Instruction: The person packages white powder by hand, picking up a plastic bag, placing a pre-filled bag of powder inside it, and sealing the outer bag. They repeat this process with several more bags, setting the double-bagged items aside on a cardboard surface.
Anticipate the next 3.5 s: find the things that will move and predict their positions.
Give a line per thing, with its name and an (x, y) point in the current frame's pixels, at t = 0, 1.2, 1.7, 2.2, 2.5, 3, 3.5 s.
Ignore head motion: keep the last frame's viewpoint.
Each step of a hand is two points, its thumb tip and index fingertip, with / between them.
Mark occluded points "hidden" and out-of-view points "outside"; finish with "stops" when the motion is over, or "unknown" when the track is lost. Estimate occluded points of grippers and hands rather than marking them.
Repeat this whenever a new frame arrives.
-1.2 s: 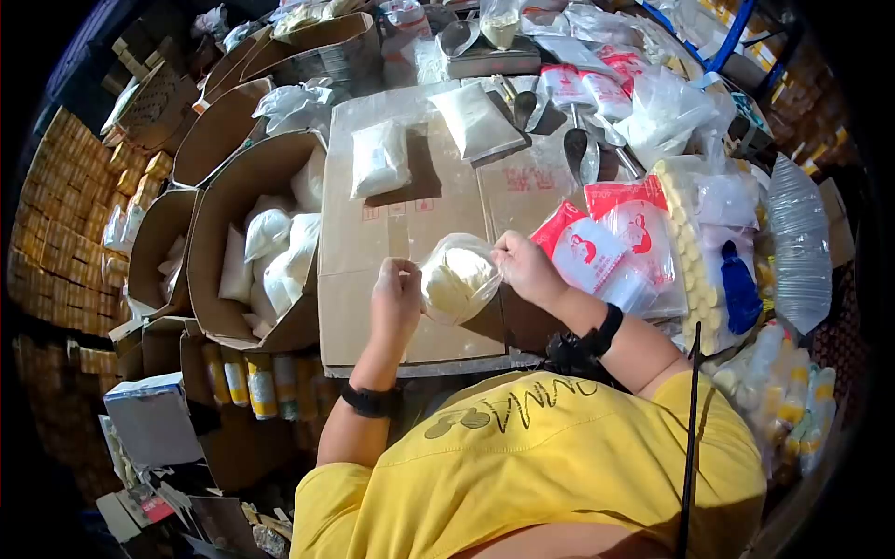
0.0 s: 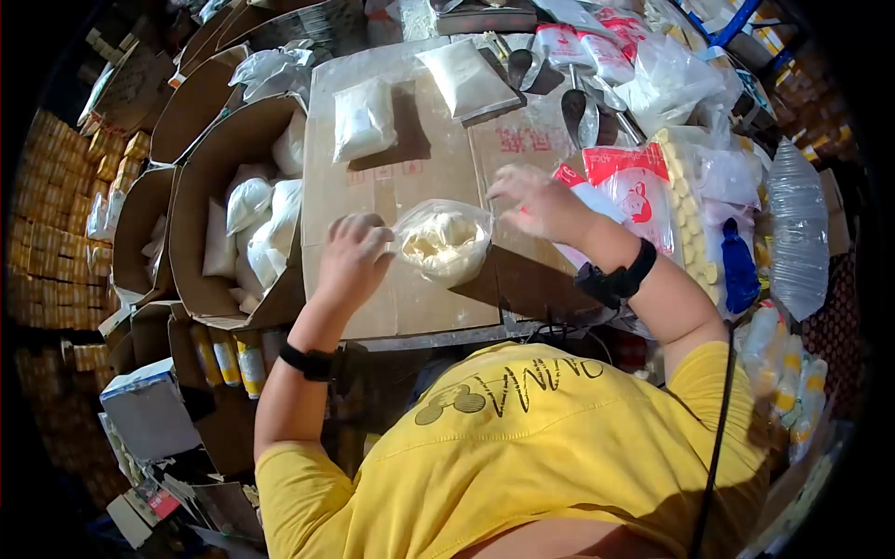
clear zip bag of cream-colored powder: (445, 243) (445, 243) (445, 244) (442, 241) (440, 246) (440, 243) (421, 234)
left hand: (386, 255)/(390, 237) (377, 272)/(375, 252) (430, 258)/(428, 244) (410, 250)/(411, 248) (410, 259)/(408, 258) (396, 259)/(408, 254) (377, 227)/(385, 223)
right hand: (508, 211)/(503, 204) (520, 215)/(510, 189) (474, 246)/(465, 229) (490, 231)/(481, 225) (484, 232)/(479, 227) (494, 216)/(486, 217) (429, 189)/(426, 161)

